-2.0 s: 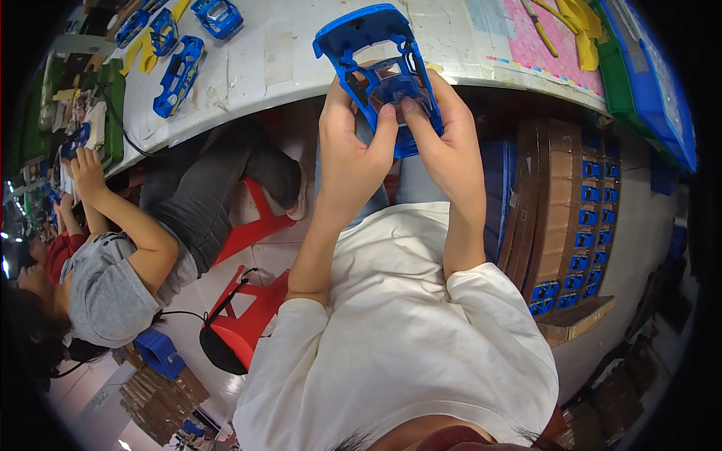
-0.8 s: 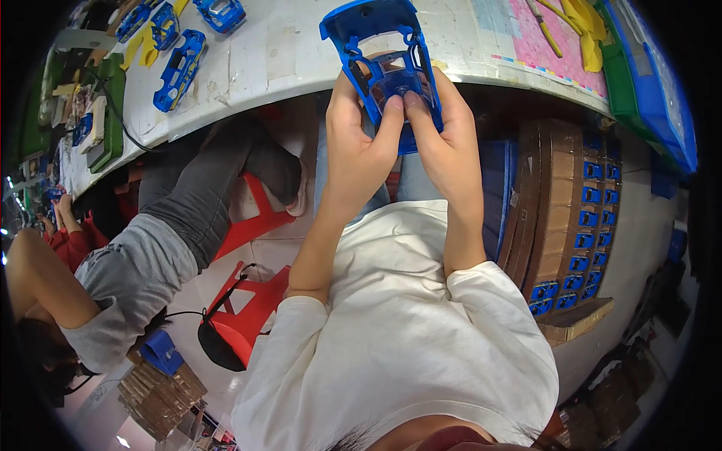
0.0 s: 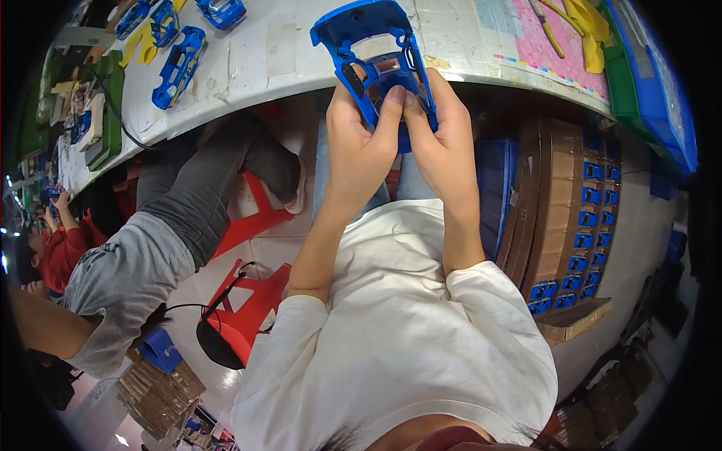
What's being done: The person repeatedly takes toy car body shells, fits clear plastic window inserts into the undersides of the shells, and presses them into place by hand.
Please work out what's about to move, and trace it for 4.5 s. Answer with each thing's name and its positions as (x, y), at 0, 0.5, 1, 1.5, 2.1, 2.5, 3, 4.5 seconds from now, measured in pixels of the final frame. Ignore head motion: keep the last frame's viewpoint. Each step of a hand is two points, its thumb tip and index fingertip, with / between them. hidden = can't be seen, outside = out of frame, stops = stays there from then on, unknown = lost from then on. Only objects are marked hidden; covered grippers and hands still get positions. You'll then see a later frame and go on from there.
blue toy car body shell: (378, 69) (383, 72) (380, 73) (368, 68) (385, 78) (396, 80) (386, 83) (239, 39)
clear plastic window insert: (390, 81) (390, 82) (390, 82) (381, 79) (388, 83) (390, 86) (386, 87) (267, 43)
left hand: (404, 91)/(391, 70) (382, 89)/(372, 69) (396, 92)/(389, 72) (389, 83)/(381, 66) (381, 91)/(383, 75) (395, 97)/(385, 72) (384, 99)/(379, 80) (288, 42)/(250, 37)
right hand: (405, 91)/(405, 91) (401, 94)/(399, 93) (403, 93)/(403, 94) (398, 88)/(397, 86) (399, 95)/(396, 91) (398, 97)/(400, 103) (394, 99)/(397, 103) (354, 124)/(369, 63)

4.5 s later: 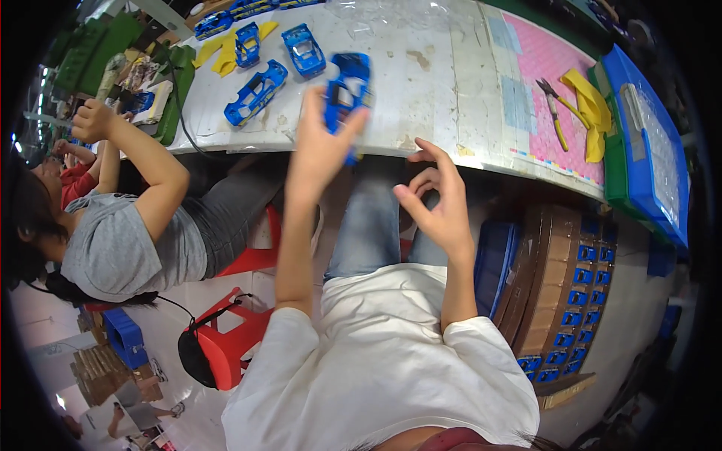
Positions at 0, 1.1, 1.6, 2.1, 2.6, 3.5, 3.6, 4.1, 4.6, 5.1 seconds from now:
blue toy car body shell: (347, 101) (251, 80) (251, 80) (251, 80) hidden hidden hidden hidden hidden hidden
blue toy car body shell: (528, 363) (528, 363) (530, 363) (554, 359) (544, 231) (516, 172) (512, 171) (469, 137) (452, 136) (450, 137)
clear plastic window insert: hidden hidden hidden hidden (409, 80) (488, 200) (484, 200) (445, 141) (450, 147) (448, 151)
left hand: (364, 109)/(331, 92) (361, 27)/(335, 13) (419, 52)/(421, 53) (395, 83)/(391, 65) (413, 100)/(412, 95) (442, 219)/(475, 219) (438, 222)/(469, 221) (429, 170)/(440, 155) (441, 180)/(450, 165) (440, 182)/(451, 173)
right hand: (399, 189)/(420, 144) (512, 230)/(511, 228) (535, 348)/(535, 362) (547, 349)/(548, 360) (554, 225)/(555, 196) (541, 165)/(504, 128) (536, 164)/(508, 130) (444, 152)/(490, 144) (427, 164)/(474, 148) (425, 166)/(470, 150)

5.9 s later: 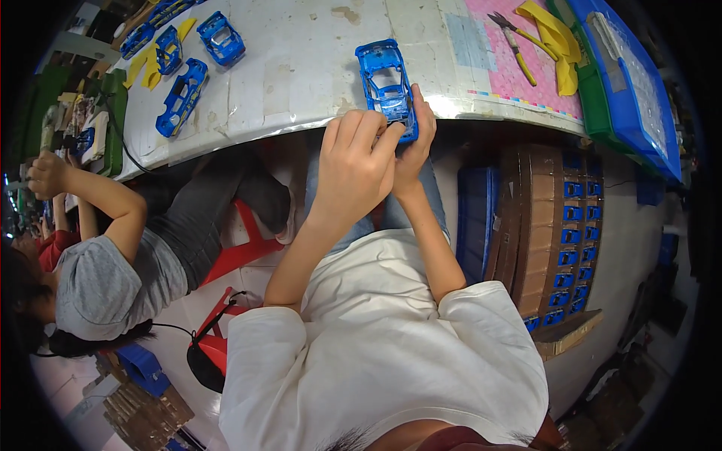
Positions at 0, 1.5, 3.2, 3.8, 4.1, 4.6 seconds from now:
blue toy car body shell: (387, 91) (395, 92) (426, 93) (413, 114) (409, 119) (389, 132)
clear plastic window insert: (390, 107) (261, 152) (411, 149) (410, 142) (412, 144) (395, 153)
left hand: (388, 143)/(401, 128) (274, 186)/(275, 168) (396, 199)/(405, 188) (385, 188)/(413, 181) (402, 191)/(411, 169) (368, 128)/(331, 87)
right hand: (371, 128)/(418, 99) (381, 125)/(427, 96) (473, 100)/(416, 71) (468, 126)/(413, 91) (461, 130)/(419, 82) (446, 136)/(399, 93)

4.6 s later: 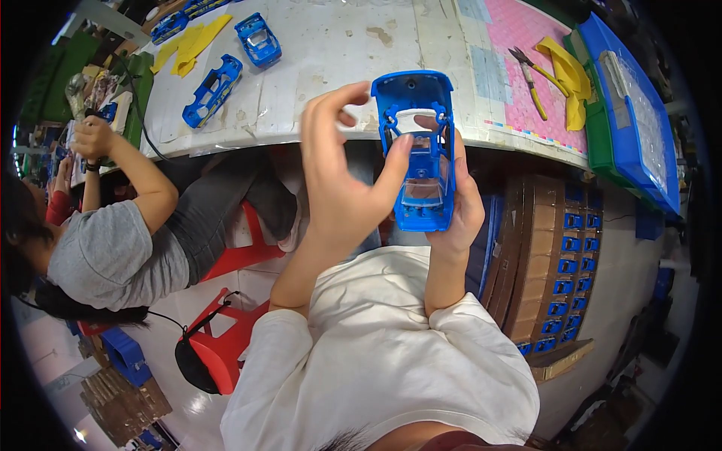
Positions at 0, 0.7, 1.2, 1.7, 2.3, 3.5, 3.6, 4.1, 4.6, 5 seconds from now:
blue toy car body shell: (417, 150) (406, 156) (408, 151) (405, 154) (392, 137) (370, 127) (368, 130) (402, 177) (399, 206) (394, 201)
clear plastic window insert: (421, 169) (408, 163) (408, 158) (406, 161) (393, 142) (369, 135) (366, 138) (400, 182) (398, 212) (393, 208)
left hand: (399, 144)/(373, 103) (400, 135)/(391, 122) (402, 134)/(391, 124) (400, 134)/(389, 134) (386, 119)/(376, 115) (364, 138)/(359, 127) (361, 142)/(357, 129) (399, 187)/(401, 171) (396, 214)/(399, 199) (391, 209)/(393, 200)
right hand: (468, 158)/(428, 116) (414, 143)/(411, 135) (417, 138)/(416, 139) (419, 143)/(420, 143) (403, 150)/(398, 130) (374, 143)/(366, 125) (372, 146)/(365, 128) (403, 190)/(397, 178) (401, 216)/(397, 204) (393, 210)/(390, 199)

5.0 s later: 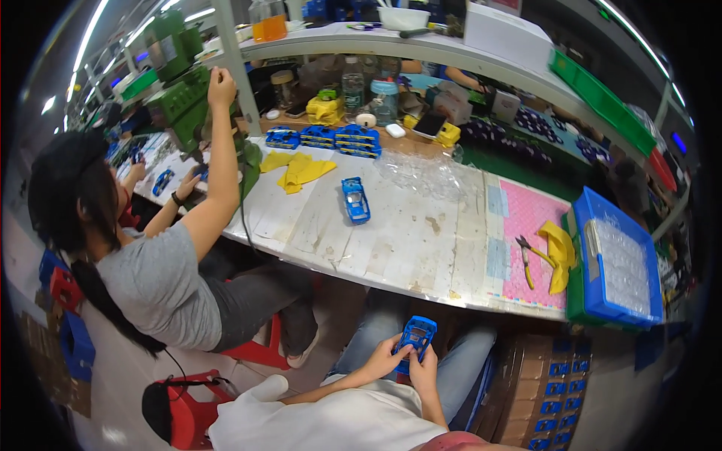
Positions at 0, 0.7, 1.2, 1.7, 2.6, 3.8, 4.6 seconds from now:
blue toy car body shell: (414, 343) (406, 302) (313, 208) (316, 217) stops
clear plastic window insert: (413, 346) (403, 307) hidden hidden hidden hidden hidden
blue toy car body shell: outside outside outside outside outside (544, 356) (483, 331)
clear plastic window insert: hidden hidden hidden hidden hidden (456, 247) (460, 313)
left hand: (412, 346)/(414, 341) (412, 330)/(396, 286) (319, 227)/(301, 206) (380, 220)/(376, 201) (423, 228)/(428, 217) (446, 243)/(464, 239) (443, 312)/(447, 297)
right hand: (412, 348)/(412, 340) (423, 318)/(405, 302) (491, 357)/(492, 356) (529, 418)/(538, 420) outside (538, 406)/(543, 391) (476, 350)/(467, 330)

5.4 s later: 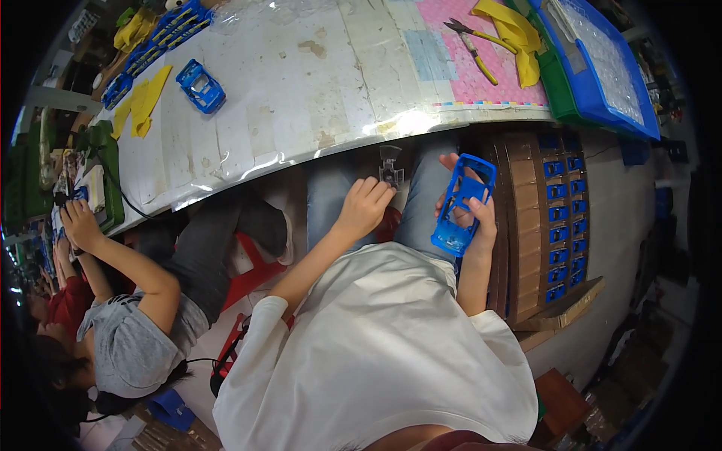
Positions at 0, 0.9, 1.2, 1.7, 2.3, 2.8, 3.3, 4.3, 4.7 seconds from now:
blue toy car body shell: (464, 204) (470, 202) (467, 202) (466, 190) (446, 127) (390, 134) (383, 138) (384, 139) (380, 153)
clear plastic window insert: (390, 169) (391, 179) (401, 170) (401, 178) (402, 153) (379, 146) (389, 154) (387, 148) (388, 161)
left hand: (387, 198)/(392, 189) (391, 210)/(391, 208) (397, 196)/(398, 190) (396, 210)/(398, 206) (393, 184)/(399, 189) (372, 175)/(377, 169) (389, 191)/(393, 185) (397, 175)/(392, 168) (375, 137)/(369, 137)
right hand: (473, 200)/(456, 158) (482, 194)/(464, 160) (483, 191)/(460, 159) (499, 174)/(461, 155) (479, 110)/(455, 82) (376, 162)/(423, 134) (369, 176)/(412, 141) (372, 174)/(414, 144) (368, 191)/(420, 160)

